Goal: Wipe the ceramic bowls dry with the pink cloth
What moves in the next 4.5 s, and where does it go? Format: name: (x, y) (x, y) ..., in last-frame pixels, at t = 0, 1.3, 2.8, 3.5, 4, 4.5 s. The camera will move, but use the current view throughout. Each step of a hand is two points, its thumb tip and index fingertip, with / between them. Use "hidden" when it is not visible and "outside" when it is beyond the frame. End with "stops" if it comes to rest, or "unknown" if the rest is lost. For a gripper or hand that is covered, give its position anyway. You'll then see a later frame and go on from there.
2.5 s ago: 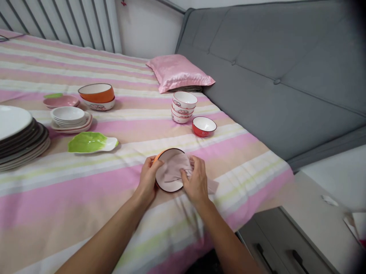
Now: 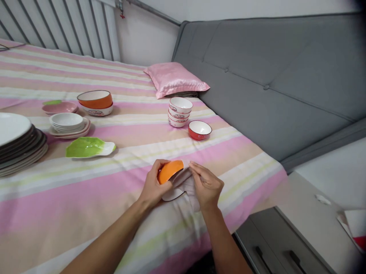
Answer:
orange ceramic bowl with white interior: (174, 178) (172, 178) (177, 178) (181, 175) (180, 179) (181, 179)
pink cloth: (188, 186) (187, 186) (191, 187) (193, 192) (195, 186) (194, 191)
left hand: (170, 182)/(171, 165) (171, 183)/(173, 167) (175, 189)/(176, 163) (177, 189)/(177, 163) (172, 195)/(176, 166) (174, 193)/(178, 166)
right hand: (194, 168)/(189, 164) (192, 169)/(182, 165) (195, 173)/(188, 161) (197, 174)/(194, 163) (198, 173)/(193, 163) (196, 173)/(190, 163)

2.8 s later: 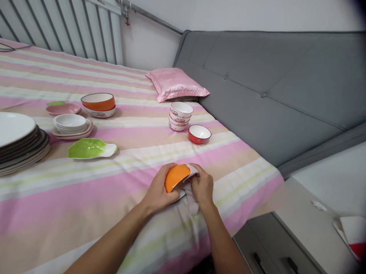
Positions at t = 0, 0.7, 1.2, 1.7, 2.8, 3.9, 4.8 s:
pink cloth: (190, 190) (192, 195) (196, 189) (194, 194) (199, 183) (187, 186) (184, 188)
left hand: (175, 191)/(177, 166) (178, 191)/(178, 166) (173, 197)/(177, 169) (175, 195)/(179, 169) (173, 197)/(177, 168) (168, 186)/(170, 163) (185, 196)/(182, 168)

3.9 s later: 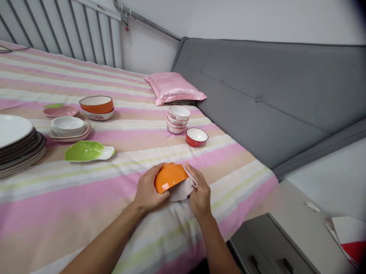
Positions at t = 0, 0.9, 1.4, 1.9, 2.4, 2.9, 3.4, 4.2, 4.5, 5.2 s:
orange ceramic bowl with white interior: (171, 179) (175, 184) (174, 186) (174, 182) (186, 189) (180, 189) (176, 179) (192, 190) (189, 187) hidden
pink cloth: (184, 188) (181, 190) (180, 192) (178, 182) (197, 187) (184, 184) (184, 175) (206, 183) (204, 182) (180, 179)
left hand: (166, 189)/(168, 166) (182, 198)/(180, 170) (182, 197)/(178, 169) (182, 195)/(179, 173) (186, 205)/(185, 173) (185, 203)/(180, 170) (176, 184)/(174, 169) (189, 206)/(186, 175) (187, 204)/(183, 174) (178, 190)/(175, 184)
right hand: (194, 181)/(188, 164) (190, 175)/(182, 168) (187, 180)/(181, 170) (175, 187)/(166, 175) (195, 165)/(189, 165) (189, 176)/(184, 165) (172, 183)/(167, 173) (190, 165)/(188, 170) (192, 164)/(189, 166) (174, 181)/(165, 171)

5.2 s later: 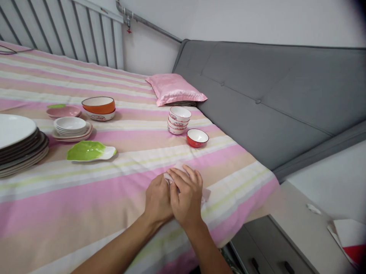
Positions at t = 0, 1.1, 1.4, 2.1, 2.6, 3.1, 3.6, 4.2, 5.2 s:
pink cloth: (181, 180) (179, 182) (186, 185) (193, 190) (180, 179) (192, 192) (179, 180) (196, 195) (181, 180)
left hand: (179, 190)/(176, 185) (178, 186)/(177, 179) (184, 193)/(180, 173) (184, 199)/(181, 173) (182, 190)/(175, 168) (179, 199)/(181, 172) (178, 188)/(176, 174) (180, 196)/(179, 174) (181, 192)/(179, 173)
right hand: (175, 182)/(167, 172) (172, 185)/(163, 172) (184, 170)/(176, 165) (190, 168)/(183, 166) (179, 179)/(171, 170) (196, 174)/(187, 167) (173, 188)/(165, 176) (193, 166)/(185, 165) (181, 177)/(174, 169)

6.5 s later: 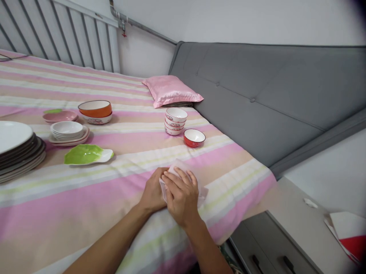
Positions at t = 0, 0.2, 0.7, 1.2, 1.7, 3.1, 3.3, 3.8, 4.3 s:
orange ceramic bowl with white interior: (170, 184) (169, 184) (181, 180) stops
pink cloth: (177, 177) (176, 179) (192, 195) (188, 196) stops
left hand: (175, 187)/(173, 173) (176, 190)/(174, 172) (176, 194)/(174, 171) (173, 194)/(172, 172) (177, 192)/(174, 171) (177, 195)/(178, 186) (178, 196)/(179, 187) (178, 196)/(180, 186) (176, 193)/(179, 182)
right hand: (170, 184)/(160, 176) (176, 178)/(169, 171) (191, 163)/(184, 164) (194, 168)/(185, 163) stops

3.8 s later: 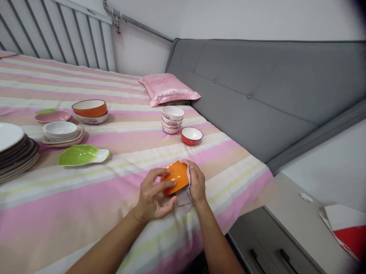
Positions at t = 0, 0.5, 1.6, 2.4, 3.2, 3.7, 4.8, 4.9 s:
pink cloth: (185, 195) (185, 195) (186, 195) (185, 195) (186, 196) (182, 185) (181, 174) (179, 175)
left hand: (174, 194)/(176, 185) (173, 191)/(175, 181) (175, 196)/(178, 178) (176, 201)/(183, 184) (177, 195)/(170, 166) (178, 193)/(171, 169) (170, 184)/(169, 171) (171, 184)/(170, 169)
right hand: (191, 165)/(183, 161) (191, 165)/(183, 161) (191, 166)/(183, 161) (192, 166)/(184, 161) (192, 166)/(183, 161) (186, 173)/(180, 163) (163, 184)/(158, 176) (165, 182)/(159, 175)

